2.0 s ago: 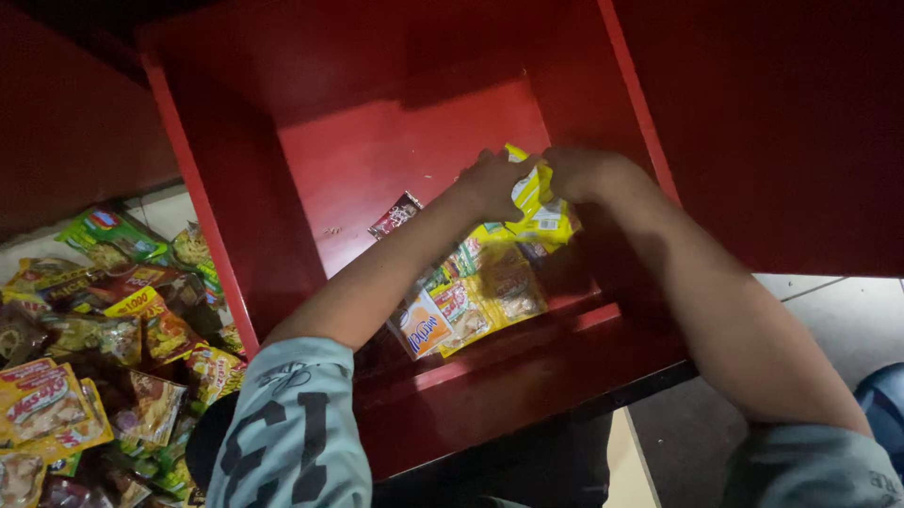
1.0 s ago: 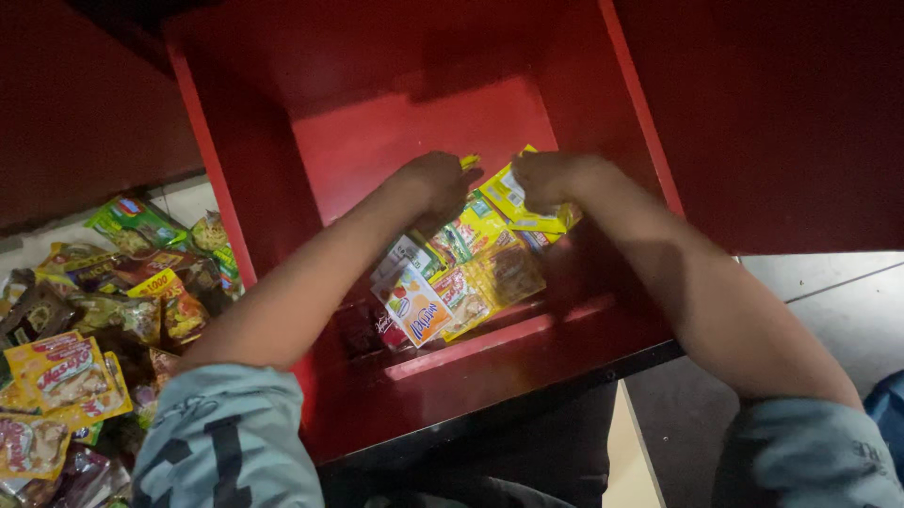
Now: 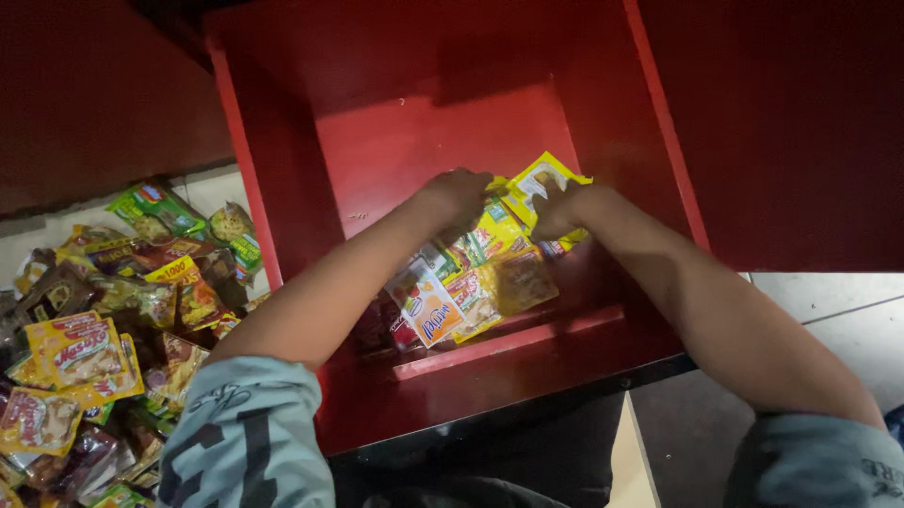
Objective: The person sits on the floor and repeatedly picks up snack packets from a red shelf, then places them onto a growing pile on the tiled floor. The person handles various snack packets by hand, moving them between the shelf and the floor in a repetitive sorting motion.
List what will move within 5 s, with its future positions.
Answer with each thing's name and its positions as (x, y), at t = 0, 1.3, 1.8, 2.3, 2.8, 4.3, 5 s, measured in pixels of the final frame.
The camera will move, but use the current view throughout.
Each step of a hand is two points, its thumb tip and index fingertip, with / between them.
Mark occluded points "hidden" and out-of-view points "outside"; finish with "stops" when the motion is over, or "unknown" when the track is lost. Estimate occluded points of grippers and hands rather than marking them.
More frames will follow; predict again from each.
first bunch of yellow Racik sachets: (494, 185) (488, 177) (223, 319) outside outside (21, 441) (21, 441)
second bunch of yellow Racik sachets: (545, 188) (536, 193) (540, 245) stops
left hand: (476, 214)/(487, 187) (493, 204)/(480, 196) (215, 347)/(235, 314) outside outside (68, 391)/outside (457, 244)/(475, 166)
right hand: (536, 241)/(536, 195) (541, 263)/(525, 200) (441, 245)/(431, 167) outside outside (80, 459)/(26, 400) (534, 235)/(529, 172)

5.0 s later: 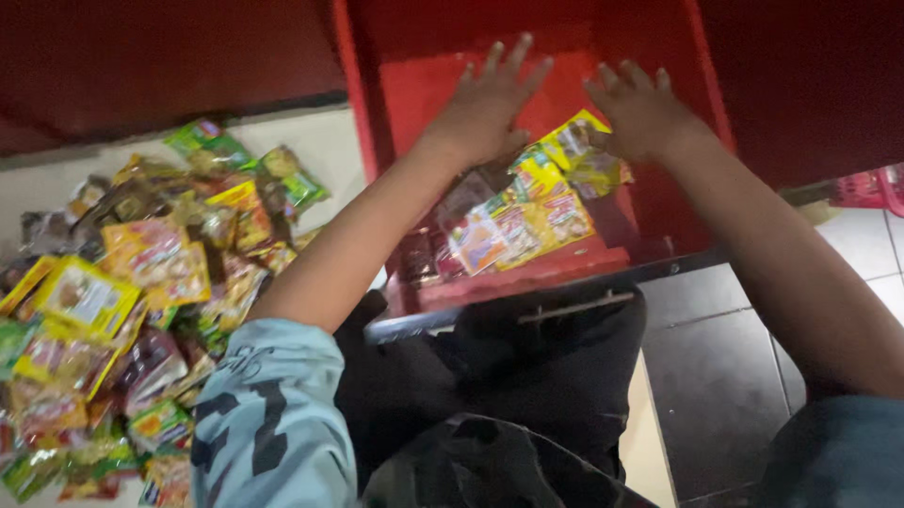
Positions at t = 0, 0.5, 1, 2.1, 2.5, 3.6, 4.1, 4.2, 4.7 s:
second bunch of yellow Racik sachets: (582, 147) (582, 147) (584, 136) (572, 136) (565, 128) (544, 124) (320, 216) (261, 286) (161, 462)
left hand: (521, 141)/(547, 59) (531, 162)/(565, 126) (523, 171)/(541, 136) (551, 135)/(548, 131) (528, 136)/(542, 121) (510, 125)/(524, 102) (302, 231)/(289, 187) (248, 306)/(223, 263) (167, 476)/(154, 456)
right hand: (588, 143)/(586, 82) (613, 181)/(574, 134) (593, 177)/(568, 141) (595, 154)/(582, 119) (588, 160)/(585, 107) (573, 194)/(583, 173) (451, 215)/(449, 143) (373, 299)/(357, 218) (216, 449)/(214, 375)

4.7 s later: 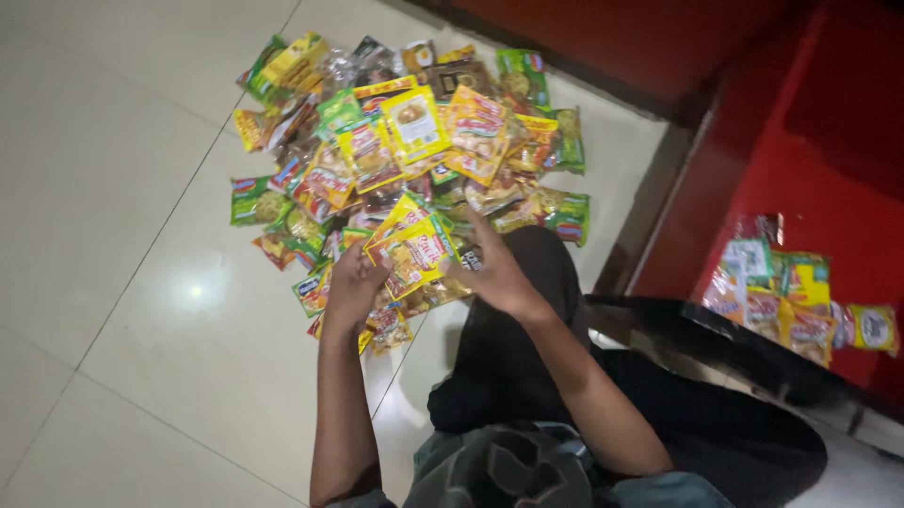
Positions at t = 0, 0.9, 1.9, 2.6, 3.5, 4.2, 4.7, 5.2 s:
second bunch of yellow Racik sachets: (410, 247) (362, 155) (401, 139) (387, 133) stops
yellow packet with white oval label: (867, 327) (867, 327) (867, 327) (867, 327) (867, 327) (867, 327) (867, 327) (816, 305)
left hand: (391, 261)/(384, 239) (346, 181)/(327, 171) (388, 153)/(369, 119) (361, 179)/(326, 144) (414, 168)/(379, 125) (552, 130)/(533, 45) (813, 219)/outside (798, 310)/(842, 300)
right hand: (448, 268)/(472, 213) (397, 168)/(398, 121) (415, 164)/(455, 110) (424, 176)/(451, 132) (428, 178)/(440, 136) (536, 204)/(604, 109) (895, 280)/outside outside

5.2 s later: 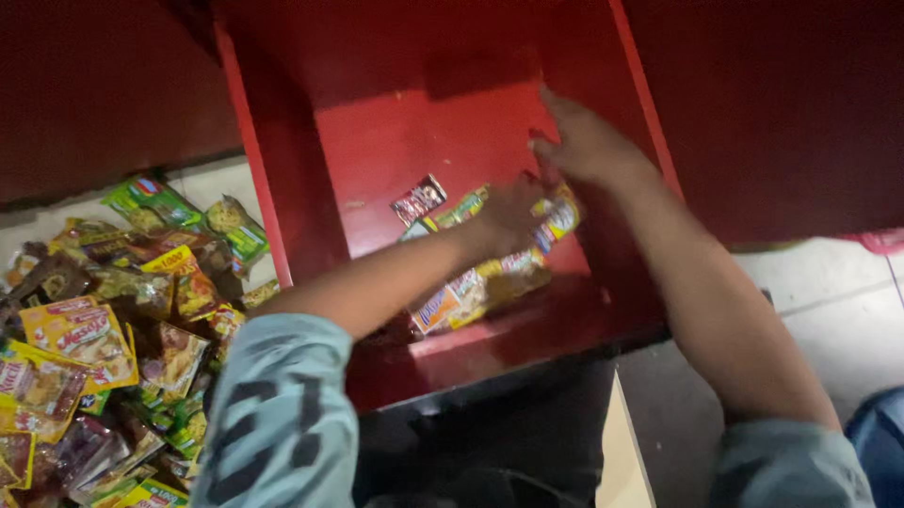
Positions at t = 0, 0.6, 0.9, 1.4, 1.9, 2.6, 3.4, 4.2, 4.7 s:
yellow packet with white oval label: (557, 219) (561, 204) (501, 190) (498, 188) (496, 177) (282, 272) outside outside outside
left hand: (530, 246)/(555, 212) (536, 224)/(568, 207) (486, 216)/(514, 156) (484, 210)/(501, 173) (492, 203)/(495, 161) (300, 302)/(293, 238) outside (33, 445)/outside (79, 378)/outside
right hand: (538, 148)/(550, 88) (535, 157)/(551, 107) (529, 147)/(549, 112) (530, 154)/(548, 113) (527, 163)/(547, 111) (361, 222)/(335, 134) (91, 466)/(45, 421) (84, 453)/(50, 405) (29, 489)/outside

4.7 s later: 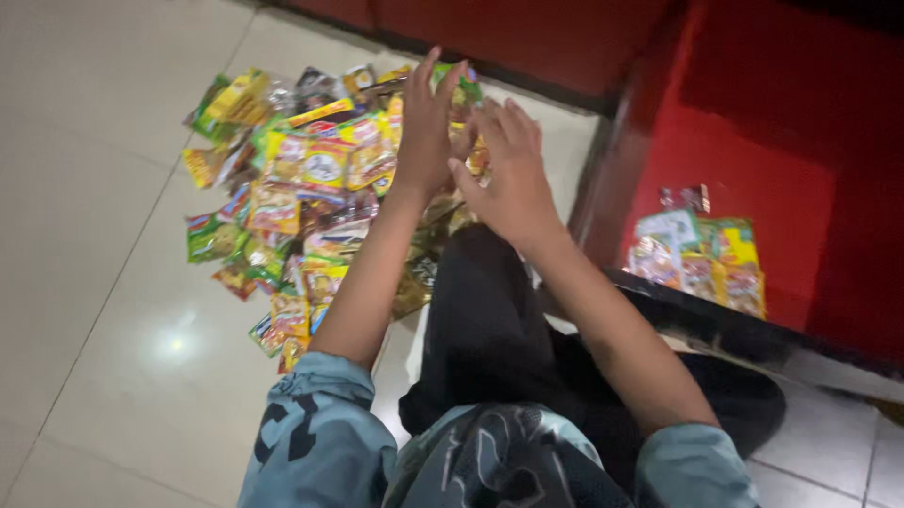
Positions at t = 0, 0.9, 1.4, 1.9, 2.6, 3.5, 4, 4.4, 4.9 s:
large yellow-orange Racik pouch: (729, 241) (729, 241) (723, 238) (747, 237) (804, 152) (772, 110) (457, 139) (328, 168) (322, 143)
left hand: (473, 127)/(461, 65) (731, 214)/(750, 181) (725, 234)/(724, 211) (751, 221)/(753, 213) (789, 134)/(766, 126) (745, 90)/(748, 81) (440, 121)/(444, 113) (323, 154)/(322, 145) (365, 165)/(325, 125)
right hand: (458, 167)/(476, 110) (792, 190)/(833, 149) (778, 191)/(814, 152) (788, 176)/(813, 162) (807, 174)/(801, 163) (838, 110)/(878, 65) (459, 160)/(501, 72) (386, 185)/(402, 131) (372, 194)/(384, 139)

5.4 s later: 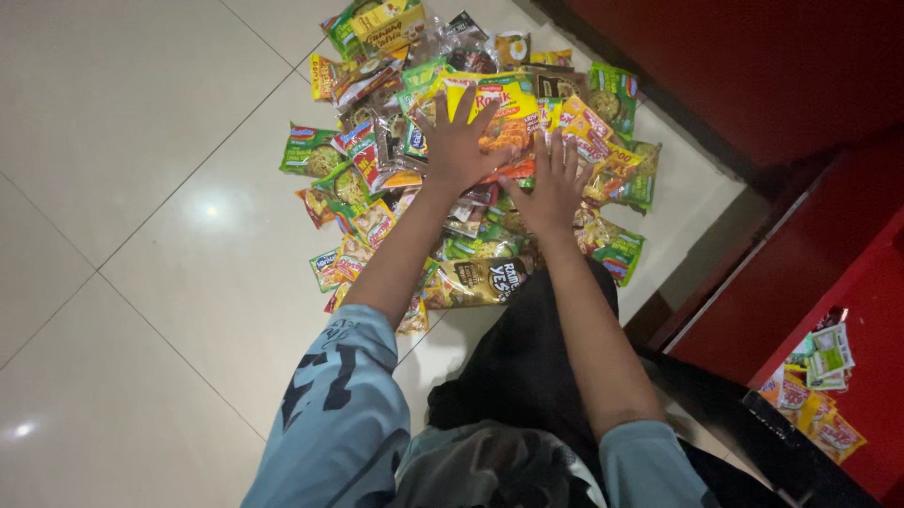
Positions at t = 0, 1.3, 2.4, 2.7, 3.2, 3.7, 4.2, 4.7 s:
bunch of small yellow sachets: (360, 268) (374, 256) (406, 234) (415, 236) (390, 250) (373, 252) stops
left hand: (514, 152)/(495, 101) (373, 285)/(341, 260) (395, 247)/(375, 211) (398, 245)/(373, 210) (406, 233)/(383, 217) (458, 260)/(442, 223) (477, 200)/(457, 168) (499, 179)/(493, 132)
right hand: (500, 181)/(543, 134) (415, 253)/(431, 199) (425, 276)/(431, 228) (450, 262)/(444, 222) (496, 221)/(522, 177) (489, 229)/(518, 180) (487, 234)/(514, 184) (486, 232)/(516, 187)

